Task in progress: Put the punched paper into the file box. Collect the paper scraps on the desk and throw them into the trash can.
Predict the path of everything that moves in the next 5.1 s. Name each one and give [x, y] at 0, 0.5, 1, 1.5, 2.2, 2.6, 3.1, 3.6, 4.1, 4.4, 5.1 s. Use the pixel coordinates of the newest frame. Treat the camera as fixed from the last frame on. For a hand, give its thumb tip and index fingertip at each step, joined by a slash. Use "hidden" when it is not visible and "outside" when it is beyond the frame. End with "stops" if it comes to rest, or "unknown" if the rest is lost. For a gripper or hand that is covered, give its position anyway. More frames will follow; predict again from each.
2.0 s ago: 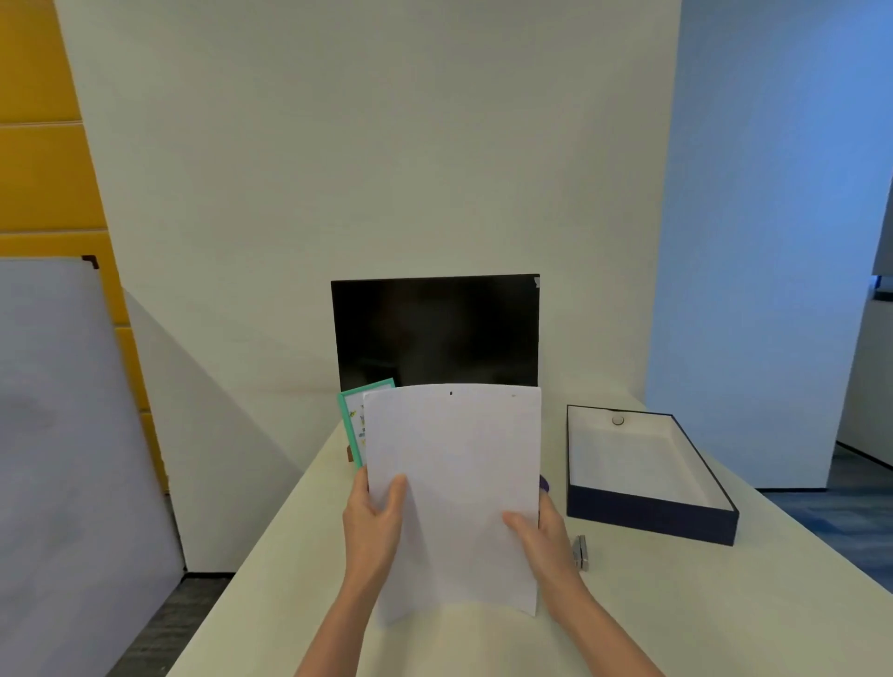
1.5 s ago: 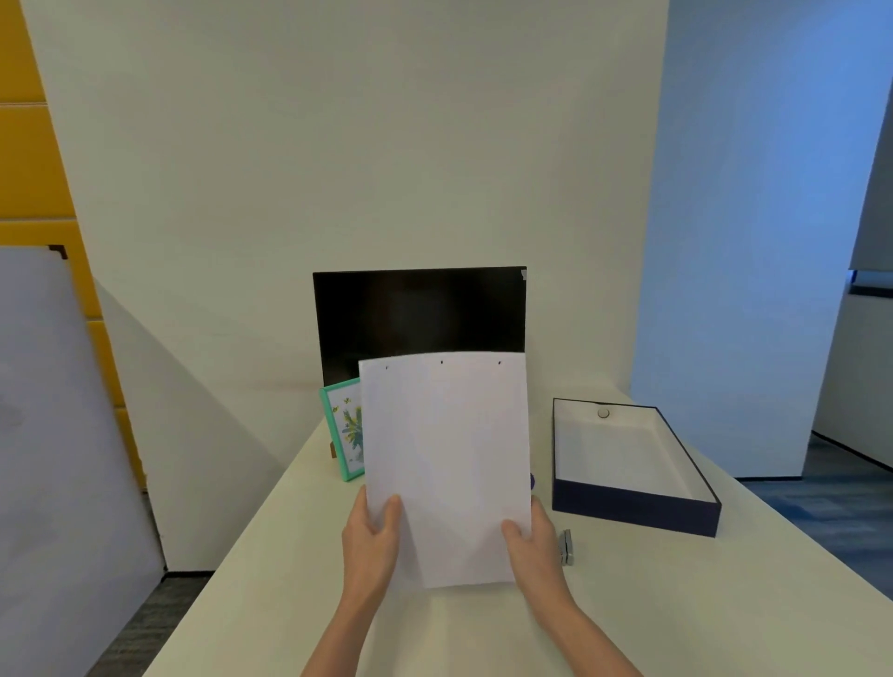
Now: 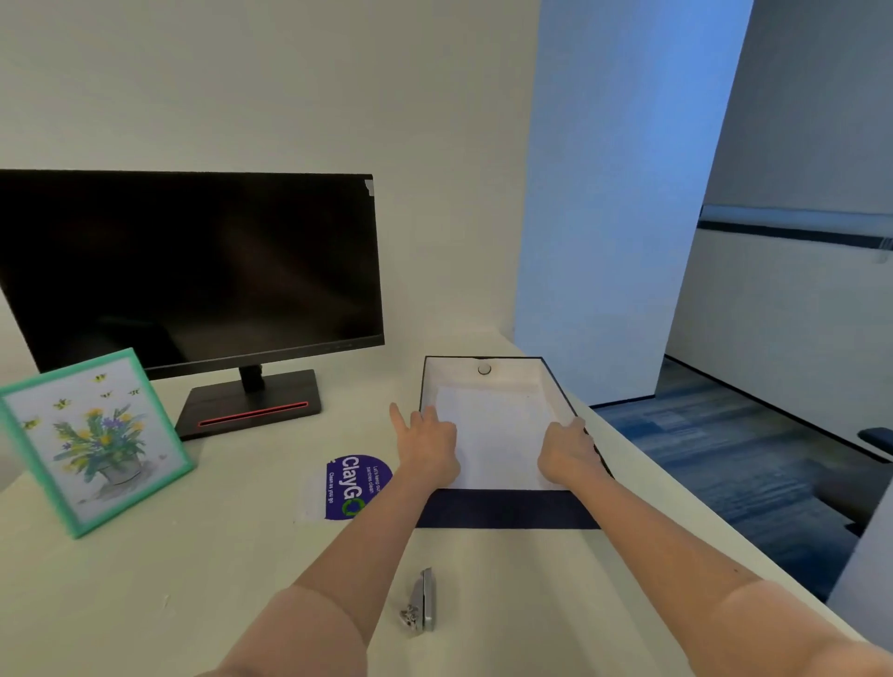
left hand: [445, 448]/[445, 437] [291, 456]/[275, 426] outside/[126, 626] [105, 670]/[121, 624] [208, 483]/[196, 487] [195, 576]/[209, 545] outside/[197, 657] outside outside/[94, 668] [174, 653]/[173, 601] outside
right hand: [556, 453]/[558, 437] [433, 450]/[438, 434] [270, 593]/[298, 536] [218, 605]/[235, 551] [213, 644]/[219, 585] [220, 645]/[221, 588] outside/[278, 632] outside/[249, 639] outside outside/[282, 664] outside

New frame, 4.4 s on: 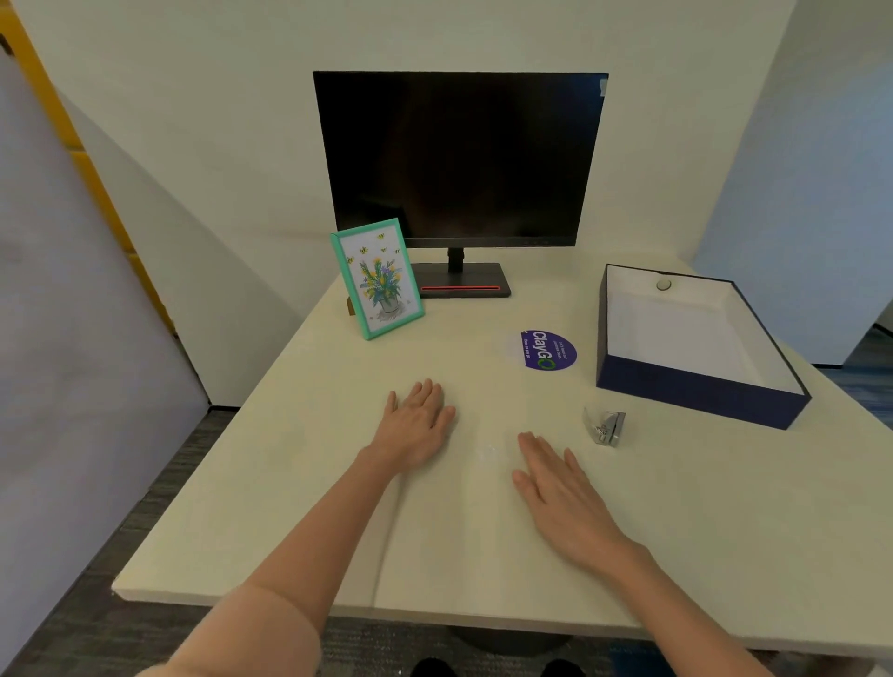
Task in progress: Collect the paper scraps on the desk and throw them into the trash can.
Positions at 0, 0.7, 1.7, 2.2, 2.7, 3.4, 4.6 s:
left hand: [448, 407]/[437, 384] [431, 443]/[440, 425] [478, 443]/[483, 450] [465, 447]/[485, 443] [471, 472]/[484, 458] [721, 451]/[719, 436] outside
right hand: [519, 468]/[519, 428] [470, 454]/[486, 439] [501, 441]/[508, 447] [506, 447]/[514, 452] [508, 443]/[517, 451] [787, 452]/[816, 490] outside

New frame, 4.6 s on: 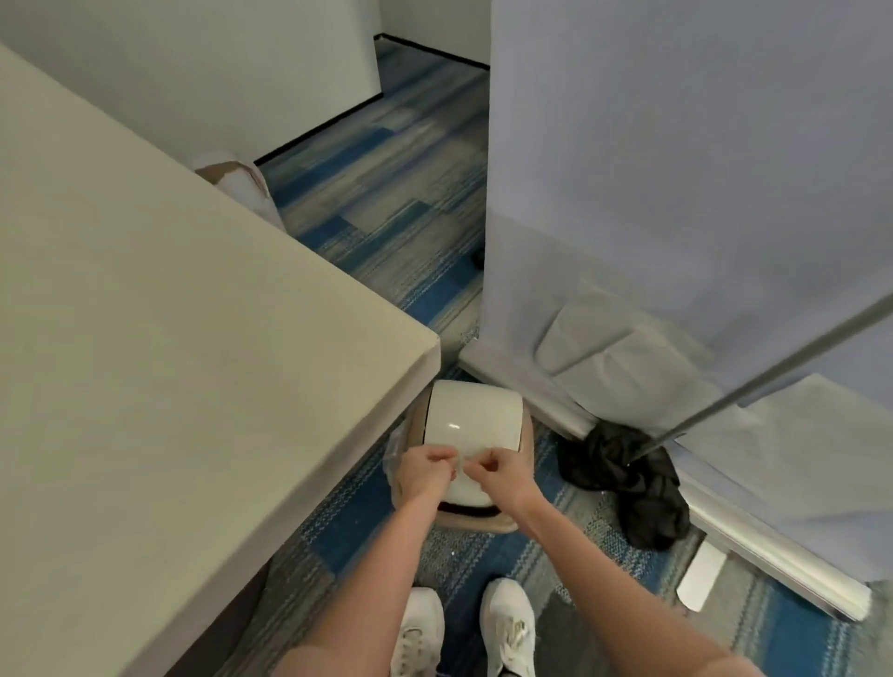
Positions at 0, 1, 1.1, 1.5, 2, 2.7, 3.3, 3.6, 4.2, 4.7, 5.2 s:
white trash can swing lid: [474, 436] [477, 418] [476, 417] [462, 458] stops
left hand: [452, 466]/[460, 456] [445, 465]/[458, 462] [445, 462]/[456, 457] [494, 409]/[478, 438] unknown
right hand: [464, 465]/[472, 472] [488, 464]/[475, 457] [484, 463]/[475, 454] [507, 423]/[507, 411] unknown

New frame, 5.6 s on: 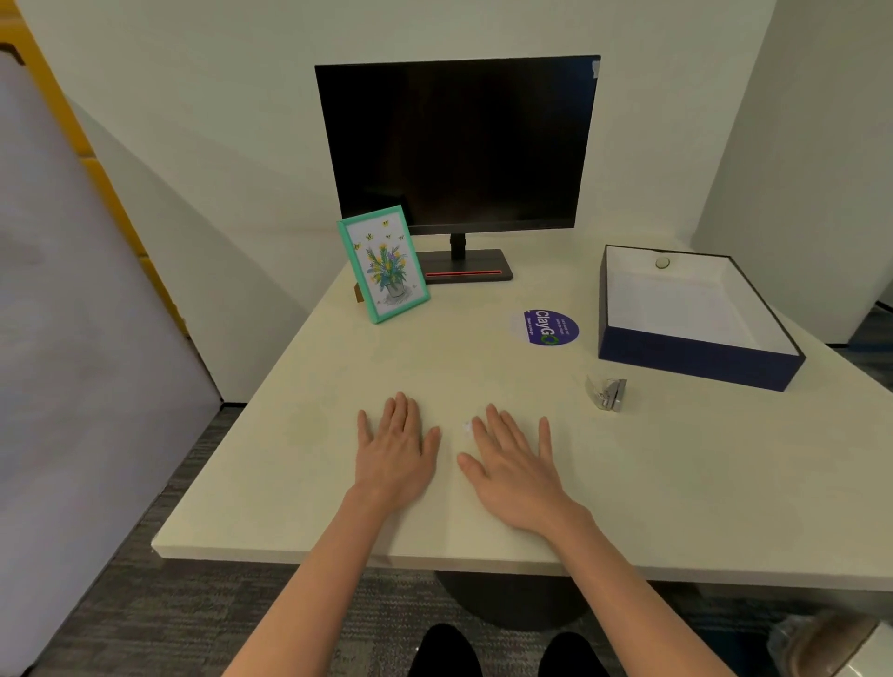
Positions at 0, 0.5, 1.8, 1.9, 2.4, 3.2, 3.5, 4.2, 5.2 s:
tiny white paper scraps: [467, 427] [467, 427] [464, 425] [463, 425] [460, 424] [474, 410] [494, 404] stops
left hand: [434, 424]/[409, 392] [417, 405]/[387, 379] [425, 414]/[437, 394] [426, 415]/[437, 395] [424, 416]/[437, 396] [441, 426]/[440, 419] [482, 438]/[461, 420] [477, 423]/[462, 421] [476, 420]/[467, 419]
right hand: [464, 448]/[477, 408] [517, 444]/[523, 404] [458, 427]/[465, 416] [457, 427]/[465, 416] [460, 428]/[458, 415] [475, 408]/[472, 412] [491, 402]/[491, 402] [498, 405]/[497, 406] [499, 405]/[500, 406]

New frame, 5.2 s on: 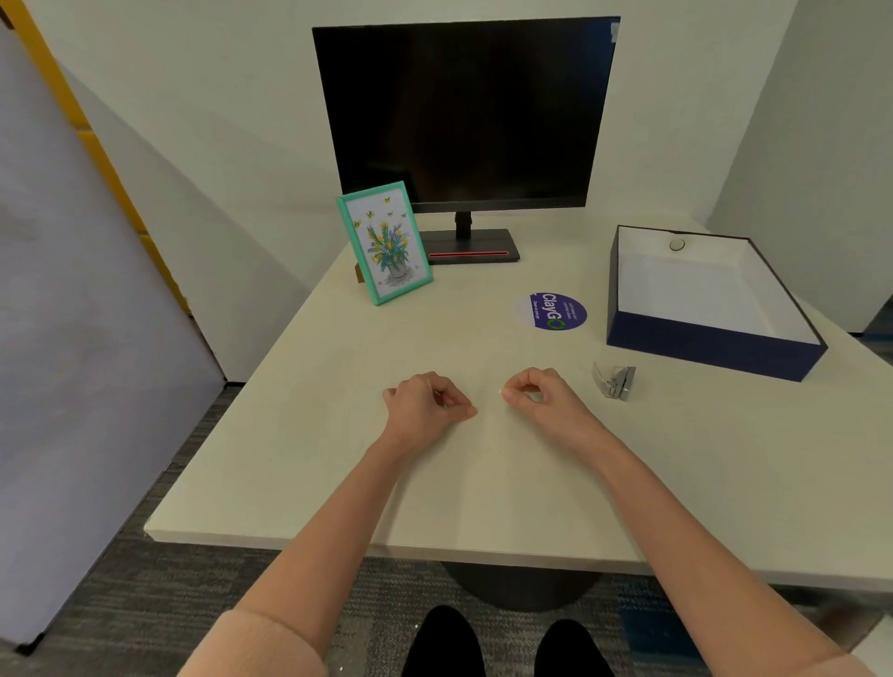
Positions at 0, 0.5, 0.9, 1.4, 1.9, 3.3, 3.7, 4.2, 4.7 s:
left hand: [477, 406]/[467, 405] [473, 400]/[466, 406] [469, 380]/[462, 390] [701, 370]/[695, 375] outside [857, 665]/outside [860, 662]/outside outside outside
right hand: [502, 391]/[502, 393] [500, 392]/[501, 394] [503, 376]/[504, 378] [725, 385]/[711, 383] outside outside outside outside outside

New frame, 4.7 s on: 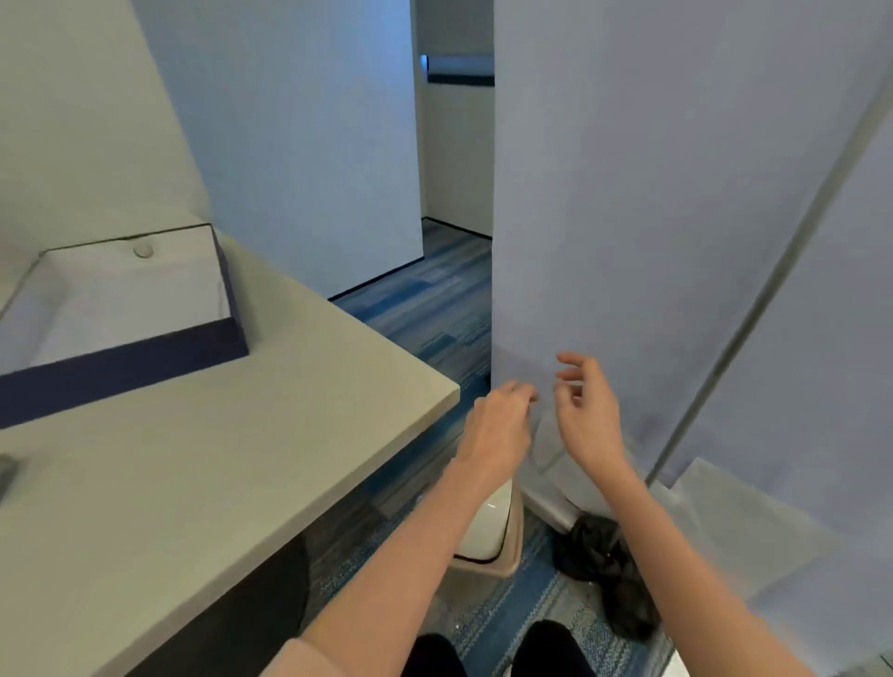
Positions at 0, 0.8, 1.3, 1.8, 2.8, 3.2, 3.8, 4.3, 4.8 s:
left hand: [524, 405]/[533, 397] outside outside outside outside outside outside outside outside
right hand: [562, 382]/[556, 359] outside outside outside outside outside outside outside outside

